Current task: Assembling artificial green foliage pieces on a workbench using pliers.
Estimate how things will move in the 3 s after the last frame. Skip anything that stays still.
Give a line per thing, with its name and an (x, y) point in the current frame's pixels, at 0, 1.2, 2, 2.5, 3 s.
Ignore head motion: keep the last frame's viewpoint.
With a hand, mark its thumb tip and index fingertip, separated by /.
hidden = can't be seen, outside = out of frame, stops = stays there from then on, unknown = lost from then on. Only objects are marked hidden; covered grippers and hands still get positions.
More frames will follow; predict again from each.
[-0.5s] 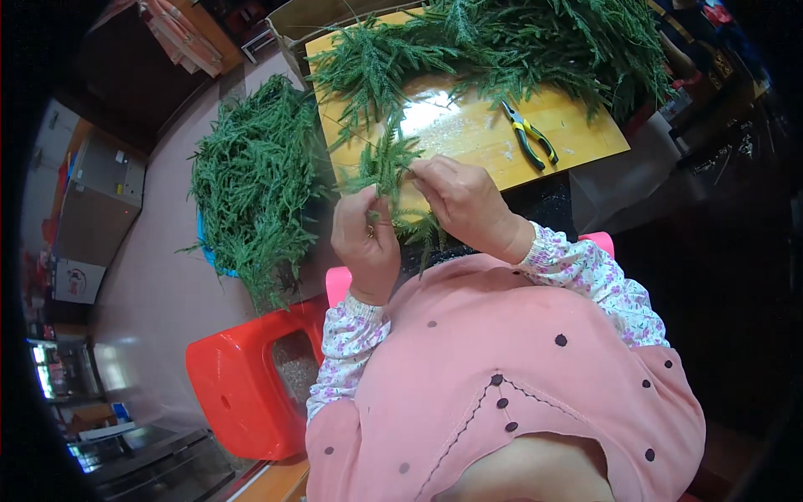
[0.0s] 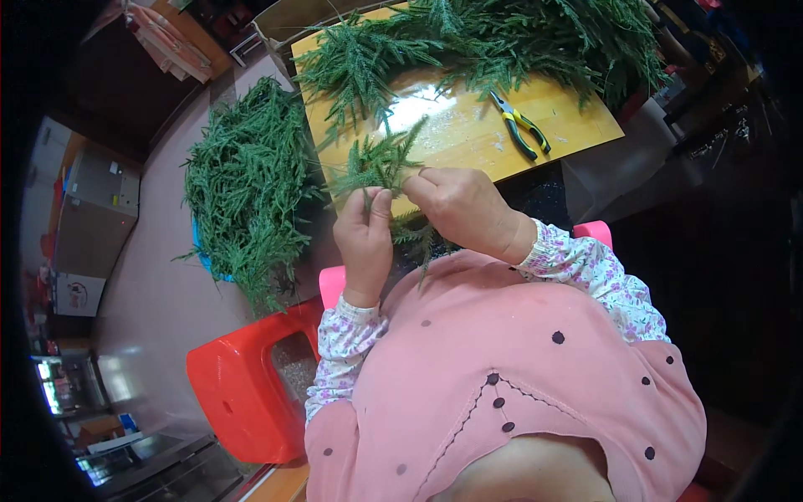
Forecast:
small bunch of green sprigs: (415, 235) (436, 245) (436, 234) (440, 228) (439, 222)
left hand: (387, 194)/(383, 192) (418, 210)/(408, 217) (401, 190)/(419, 212) (428, 209)/(411, 223) (414, 191)/(414, 207)
right hand: (425, 197)/(421, 192) (445, 227)/(448, 215) (447, 215)/(444, 199) (429, 199)/(425, 215) (451, 201)/(457, 187)

